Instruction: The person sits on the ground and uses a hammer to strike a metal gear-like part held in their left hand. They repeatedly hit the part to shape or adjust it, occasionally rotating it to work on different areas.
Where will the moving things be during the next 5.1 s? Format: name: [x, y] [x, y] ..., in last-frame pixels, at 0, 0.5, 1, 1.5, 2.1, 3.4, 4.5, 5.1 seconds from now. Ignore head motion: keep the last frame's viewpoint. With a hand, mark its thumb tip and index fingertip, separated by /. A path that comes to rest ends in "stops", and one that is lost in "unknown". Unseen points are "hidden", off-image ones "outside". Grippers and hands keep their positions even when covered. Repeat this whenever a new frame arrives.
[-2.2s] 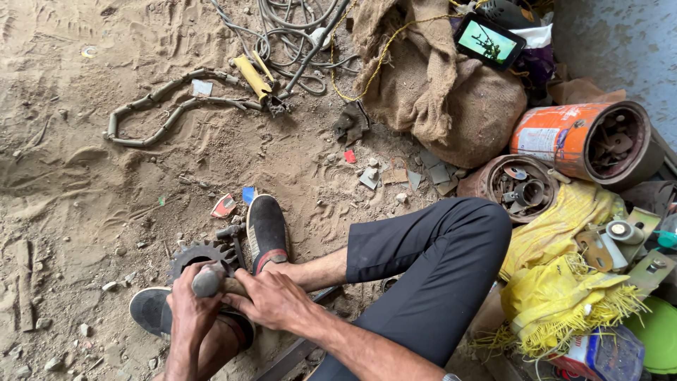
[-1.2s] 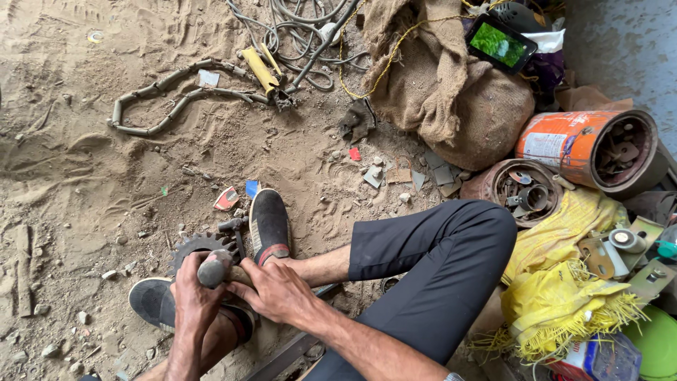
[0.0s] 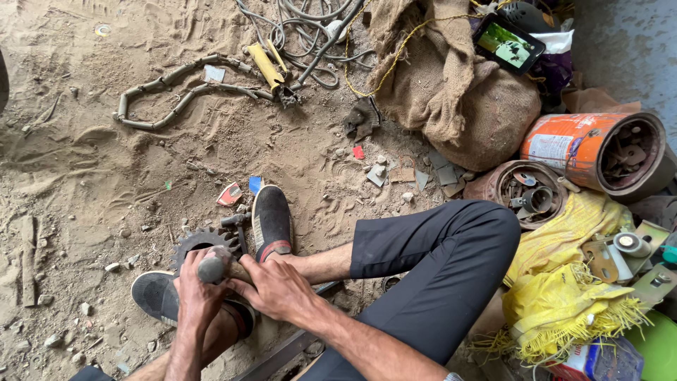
hammer with wooden handle: [221, 267] [222, 266] [216, 270] stops
left hand: [232, 280]/[215, 250] [229, 276]/[215, 251] [227, 277]/[210, 248] [226, 284]/[210, 255] [225, 278]/[211, 250] [220, 270]/[209, 252] stops
right hand: [230, 283]/[247, 267] [230, 281]/[250, 268] [226, 286]/[242, 270] [227, 288]/[242, 269] [220, 293]/[236, 276] [219, 293]/[241, 280] stops

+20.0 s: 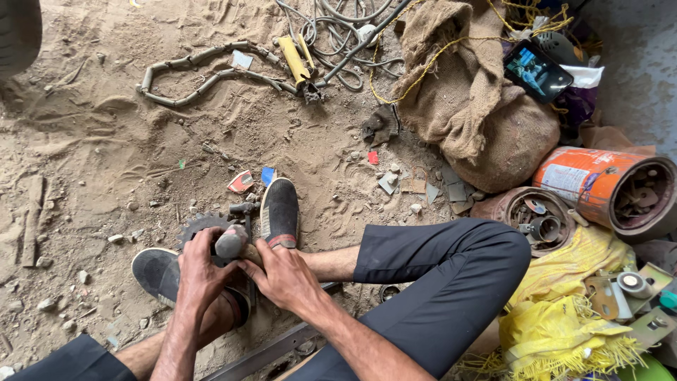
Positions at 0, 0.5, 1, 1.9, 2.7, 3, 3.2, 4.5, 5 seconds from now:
hammer with wooden handle: [236, 244] [237, 242] [235, 240] [236, 250] [238, 246] [240, 247] [238, 247] [265, 222] [276, 215]
metal ring sleeve with bolt: hidden hidden hidden hidden hidden [217, 258] [217, 256] [225, 233] [220, 228]
left hand: [239, 265]/[223, 232] [237, 259]/[220, 231] [239, 264]/[222, 231] [243, 263]/[226, 233] [240, 266]/[228, 231] [239, 263]/[228, 232] [239, 264]/[227, 231] [237, 248]/[217, 223] [230, 248]/[209, 212]
right hand: [239, 262]/[259, 254] [242, 261]/[260, 251] [242, 260]/[261, 252] [244, 269]/[257, 258] [242, 264]/[260, 255] [243, 263]/[260, 257] [243, 264]/[260, 257] [269, 236]/[269, 252] [284, 231]/[275, 247]

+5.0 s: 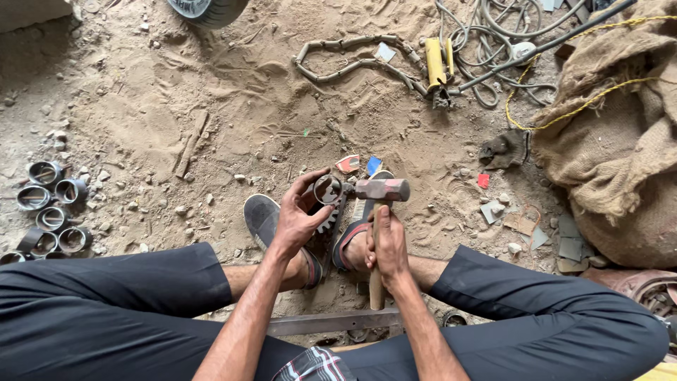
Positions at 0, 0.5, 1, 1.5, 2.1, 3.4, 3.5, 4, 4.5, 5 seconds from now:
hammer with wooden handle: [382, 195] [345, 202] [356, 200] [346, 199] [344, 201] [377, 193] [375, 192] [370, 194] [356, 197] [351, 208]
metal ring sleeve with bolt: [329, 189] [313, 204] [326, 203] [325, 204] [323, 206] [320, 188] [318, 188] [321, 191] [326, 202] [322, 205]
left hand: [332, 209]/[325, 172] [328, 217]/[317, 191] [337, 219]/[328, 190] [336, 217]/[326, 188] [337, 218]/[328, 188] [336, 196]/[308, 164] [335, 196]/[306, 162] [336, 195]/[314, 167] [329, 214]/[320, 187] [328, 215]/[325, 186]
right hand: [387, 212]/[368, 224] [346, 219]/[362, 212] [353, 218]/[363, 220] [341, 218]/[351, 218] [341, 220]/[350, 211] [371, 208]/[371, 216] [371, 208]/[370, 222] [365, 211]/[367, 221] [352, 214]/[356, 222] [341, 225]/[347, 215]

